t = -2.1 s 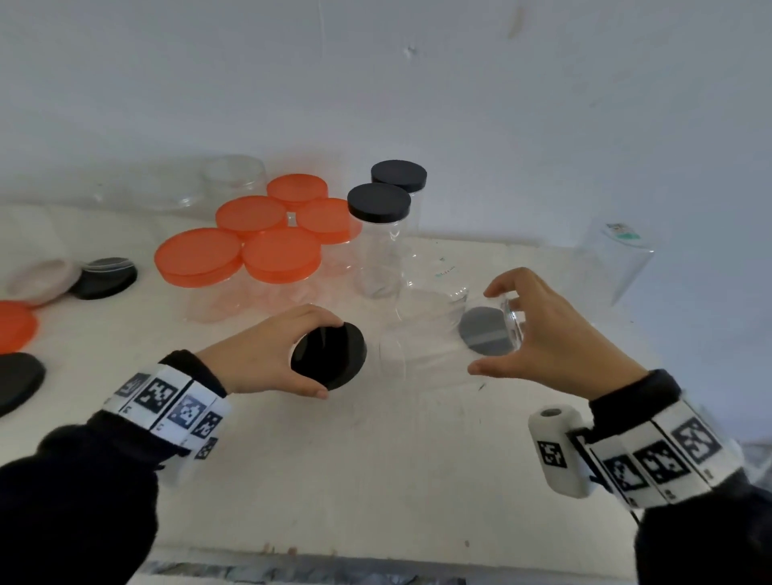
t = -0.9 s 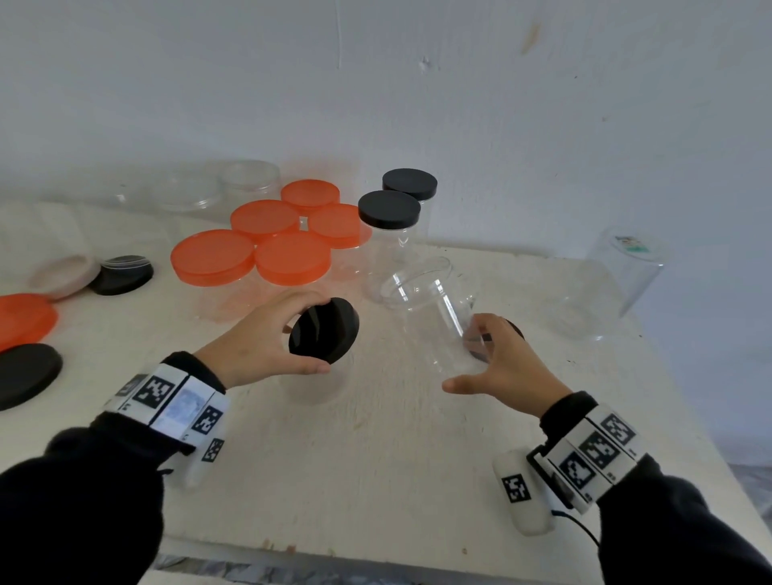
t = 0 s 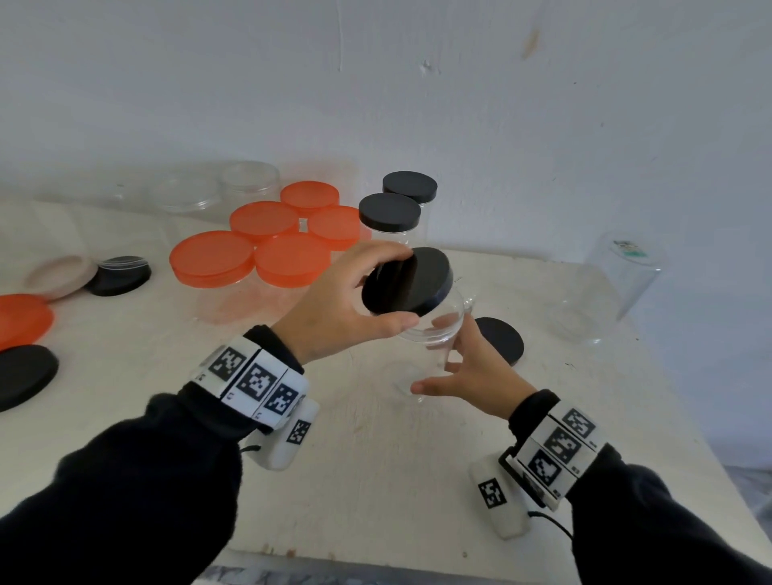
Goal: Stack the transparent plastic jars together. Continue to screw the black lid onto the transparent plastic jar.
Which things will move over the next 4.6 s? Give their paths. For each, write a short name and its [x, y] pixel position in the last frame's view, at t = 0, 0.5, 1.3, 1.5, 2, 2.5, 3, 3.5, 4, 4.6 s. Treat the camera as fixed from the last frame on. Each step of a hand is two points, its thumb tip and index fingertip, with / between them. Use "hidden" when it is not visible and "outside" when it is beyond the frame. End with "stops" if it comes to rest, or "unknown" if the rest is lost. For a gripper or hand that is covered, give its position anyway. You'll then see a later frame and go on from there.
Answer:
black screw lid: [408, 282] [423, 302] [416, 305] stops
tall transparent plastic jar: [428, 347] [418, 358] [406, 361] stops
left hand: [415, 312]/[412, 250] [438, 337]/[435, 268] [434, 346]/[412, 277] [432, 345]/[416, 276] [432, 358]/[413, 291] [436, 357]/[417, 286] [426, 356]/[416, 288] stops
right hand: [408, 383]/[431, 310] [405, 384]/[433, 306] [424, 336]/[364, 273] [437, 337]/[363, 292] [425, 343]/[363, 290] [390, 338]/[385, 285] [414, 352]/[365, 295] [406, 357]/[365, 295] [414, 354]/[362, 294] [400, 341]/[364, 288]

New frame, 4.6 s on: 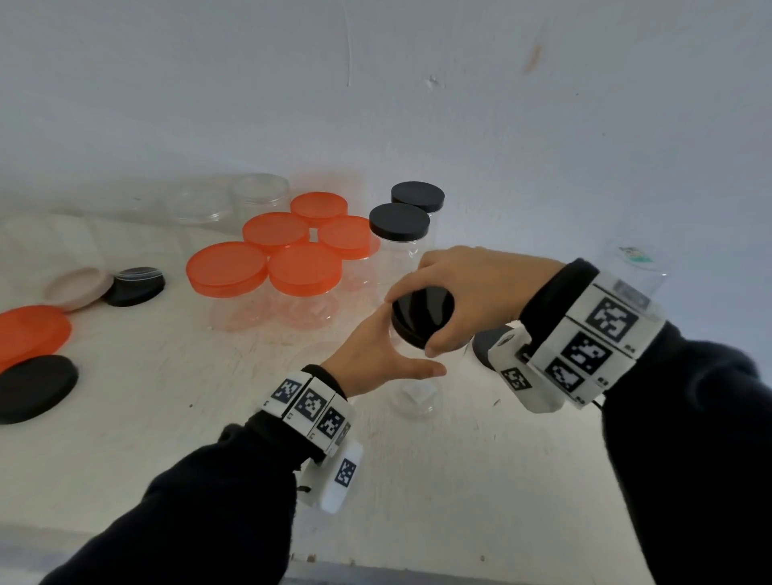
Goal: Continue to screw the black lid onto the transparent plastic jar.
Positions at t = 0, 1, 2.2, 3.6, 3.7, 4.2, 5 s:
black screw lid: [429, 316] [425, 300] [380, 258] [386, 245] [387, 244] [387, 231] [396, 232]
tall transparent plastic jar: [419, 372] [416, 352] [379, 309] [396, 298] [397, 296] [398, 282] [398, 284]
tall transparent jar with label: [633, 263] [633, 263] [633, 263] [660, 301] [664, 302] [685, 304] [700, 303]
left hand: [444, 365]/[426, 298] [425, 351]/[407, 288] [383, 301]/[362, 255] [388, 289]/[364, 252] [389, 288]/[365, 250] [390, 275]/[366, 239] [553, 378]/[548, 322]
right hand: [416, 348]/[380, 296] [443, 342]/[413, 292] [412, 288]/[389, 256] [597, 278]/[602, 241] [590, 280]/[595, 243] [585, 281]/[589, 246] [578, 289]/[590, 246]

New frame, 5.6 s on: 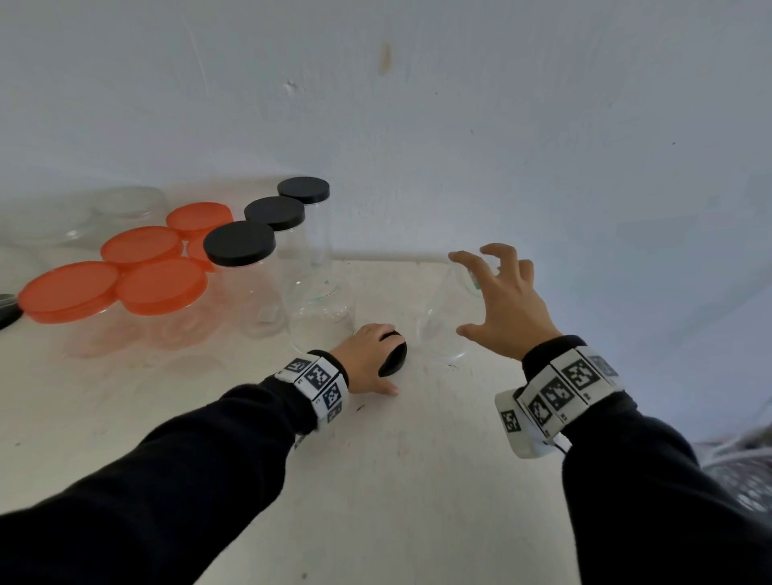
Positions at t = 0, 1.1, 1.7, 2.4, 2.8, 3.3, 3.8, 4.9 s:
black screw lid: [387, 353] [392, 357] [394, 356] [395, 346] [357, 318] [377, 291] [402, 299] [390, 299]
tall transparent jar with label: [460, 311] [451, 289] [449, 282] [461, 284] [434, 314] [406, 333] [396, 351] [382, 357]
left hand: [401, 388]/[403, 335] [396, 382]/[401, 333] [397, 381]/[398, 331] [404, 373]/[403, 316] [374, 347]/[359, 284] [389, 320]/[379, 261] [413, 323]/[411, 276] [410, 341]/[383, 286]
right hand: [459, 326]/[453, 256] [448, 337]/[492, 280] [442, 335]/[491, 285] [435, 333]/[483, 283] [420, 355]/[454, 302] [390, 366]/[413, 306] [386, 373]/[407, 310] [398, 333]/[344, 281]

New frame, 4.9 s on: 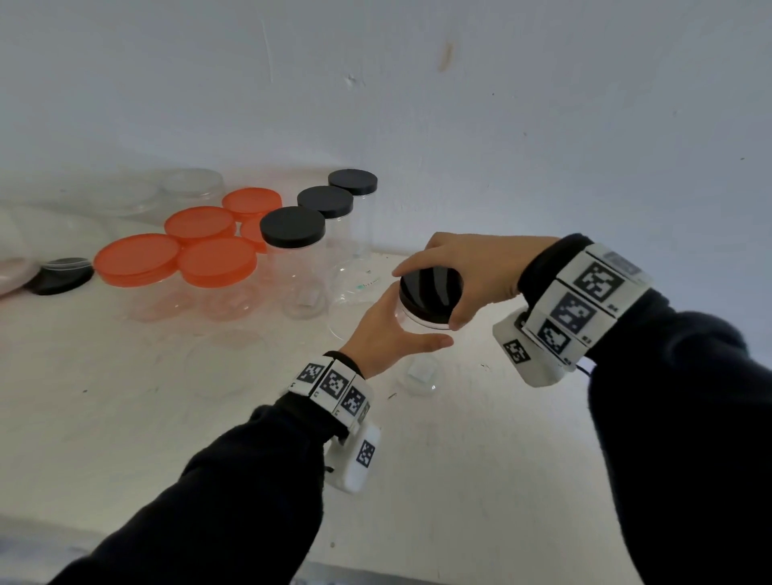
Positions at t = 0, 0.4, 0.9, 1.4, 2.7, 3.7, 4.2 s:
right hand: [441, 325]/[392, 270] [447, 326]/[392, 280] [445, 331]/[392, 283] [392, 310]/[427, 277] [434, 335]/[393, 287] [433, 336]/[399, 284] [424, 332]/[396, 280]

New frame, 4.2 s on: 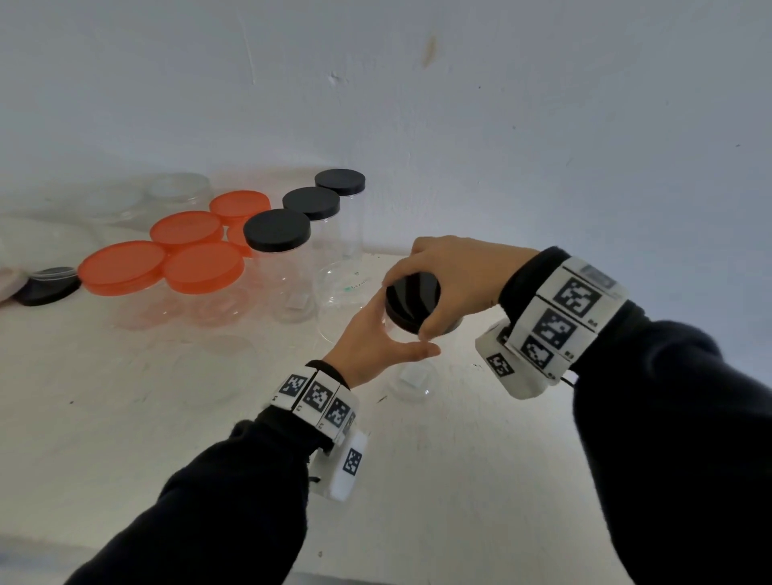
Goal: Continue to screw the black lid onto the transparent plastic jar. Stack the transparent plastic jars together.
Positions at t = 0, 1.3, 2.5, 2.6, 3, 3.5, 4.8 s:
black screw lid: [419, 302] [419, 303] [382, 211] [377, 208] [368, 204] stops
tall transparent jar with label: [416, 355] [416, 355] [380, 250] [375, 249] [367, 245] stops
transparent plastic lid: [215, 364] hidden hidden hidden hidden hidden [186, 375]
left hand: [437, 344]/[416, 286] [365, 332]/[368, 298] [317, 243]/[305, 203] [317, 243]/[305, 203] [315, 243]/[304, 203] [314, 244]/[303, 203] [214, 417]/[248, 337]
right hand: [409, 334]/[381, 282] [411, 342]/[388, 271] [381, 240]/[376, 197] [374, 236]/[371, 194] [363, 231]/[364, 192] [349, 235]/[350, 217] [240, 363]/[276, 296]

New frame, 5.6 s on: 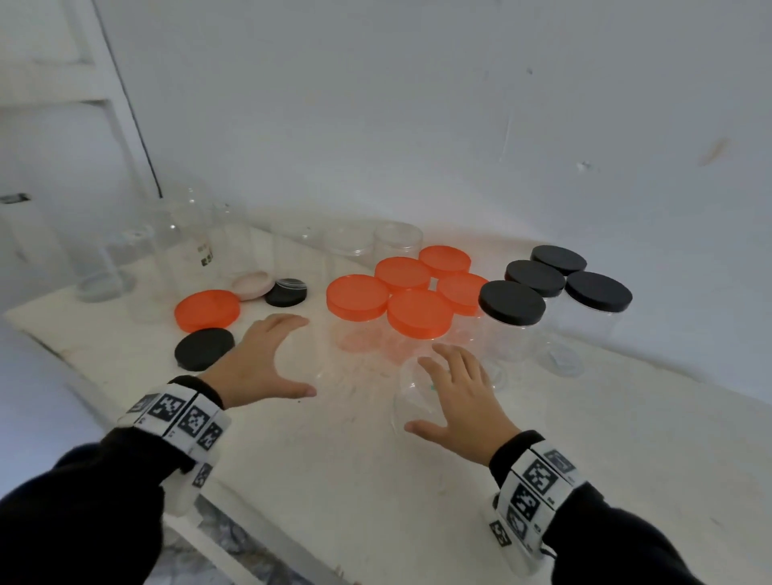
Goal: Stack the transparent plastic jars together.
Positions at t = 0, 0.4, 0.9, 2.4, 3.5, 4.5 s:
transparent plastic lid: [304, 357] [244, 290] [204, 244] [187, 219] [231, 262] [283, 303]
wide transparent plastic jar: [300, 253] [300, 253] [296, 242] [299, 233] [311, 339] [315, 355]
left hand: [317, 393]/[311, 318] [261, 324]/[253, 260] [209, 271]/[220, 217] [197, 237]/[198, 190] [226, 283]/[253, 240] [263, 322]/[314, 295]
right hand: [402, 421]/[418, 355] [329, 338]/[342, 297] [267, 246]/[281, 216] [255, 245]/[273, 190] [259, 357]/[314, 303] [266, 348]/[307, 300]

